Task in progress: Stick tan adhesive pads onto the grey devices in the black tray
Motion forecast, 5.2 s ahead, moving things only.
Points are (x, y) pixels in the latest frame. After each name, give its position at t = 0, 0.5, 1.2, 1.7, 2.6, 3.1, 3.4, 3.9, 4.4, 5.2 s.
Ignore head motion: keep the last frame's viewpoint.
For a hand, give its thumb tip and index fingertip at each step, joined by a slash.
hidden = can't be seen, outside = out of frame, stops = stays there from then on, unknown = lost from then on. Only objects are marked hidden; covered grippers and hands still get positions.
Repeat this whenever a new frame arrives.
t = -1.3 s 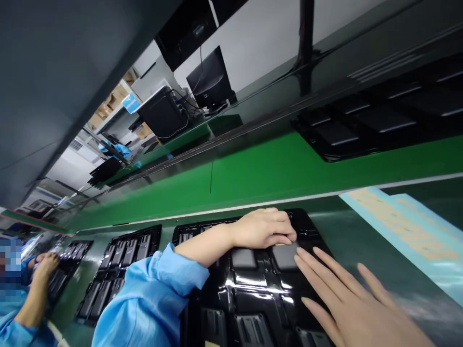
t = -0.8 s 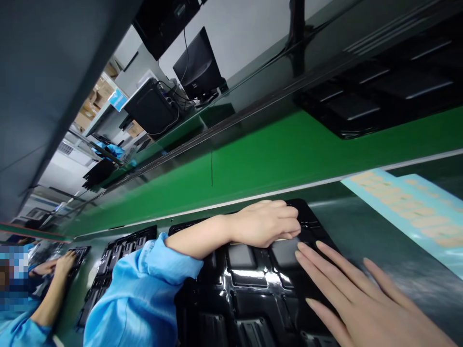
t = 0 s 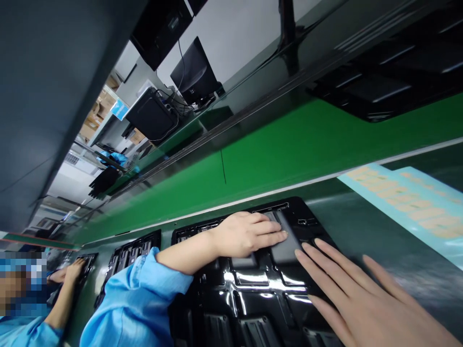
left hand: (265, 243)/(283, 236) (264, 238)/(280, 233) (293, 235)/(281, 233) (274, 234)/(264, 237) (242, 241)/(244, 239) (245, 243)/(242, 243) (236, 242)/(235, 242) (184, 233)/(185, 239) (198, 257)/(211, 246) (199, 257)/(211, 246)
right hand: (315, 294)/(295, 256) (316, 294)/(290, 255) (321, 295)/(294, 256) (323, 293)/(294, 256) (252, 285)/(241, 262) (256, 286)/(241, 262) (255, 289)/(242, 261) (251, 287)/(240, 262) (219, 249)/(211, 247) (222, 250)/(209, 251)

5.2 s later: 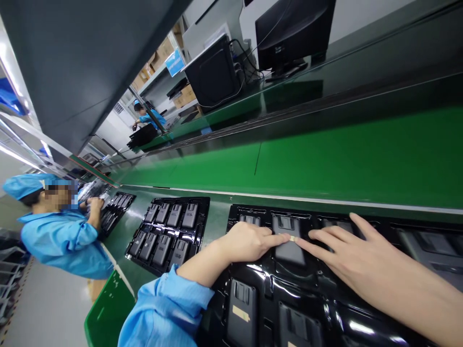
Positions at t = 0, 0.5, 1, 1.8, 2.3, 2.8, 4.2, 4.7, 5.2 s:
tan adhesive pad backing strip: (291, 238) (291, 238) (291, 238) (291, 238) (291, 238) hidden (250, 236) hidden hidden
left hand: (267, 243)/(286, 238) (297, 242)/(296, 239) (296, 240)/(290, 241) (277, 241)/(289, 239) (275, 240)/(293, 239) (302, 242)/(297, 242) (247, 218)/(238, 224) (243, 245)/(247, 241) (239, 254)/(253, 241)
right hand: (343, 256)/(298, 244) (352, 272)/(302, 254) (350, 277)/(304, 257) (349, 281)/(307, 260) (349, 276)/(309, 259) (349, 279)/(311, 261) (341, 266)/(301, 256) (284, 244)/(271, 245) unknown

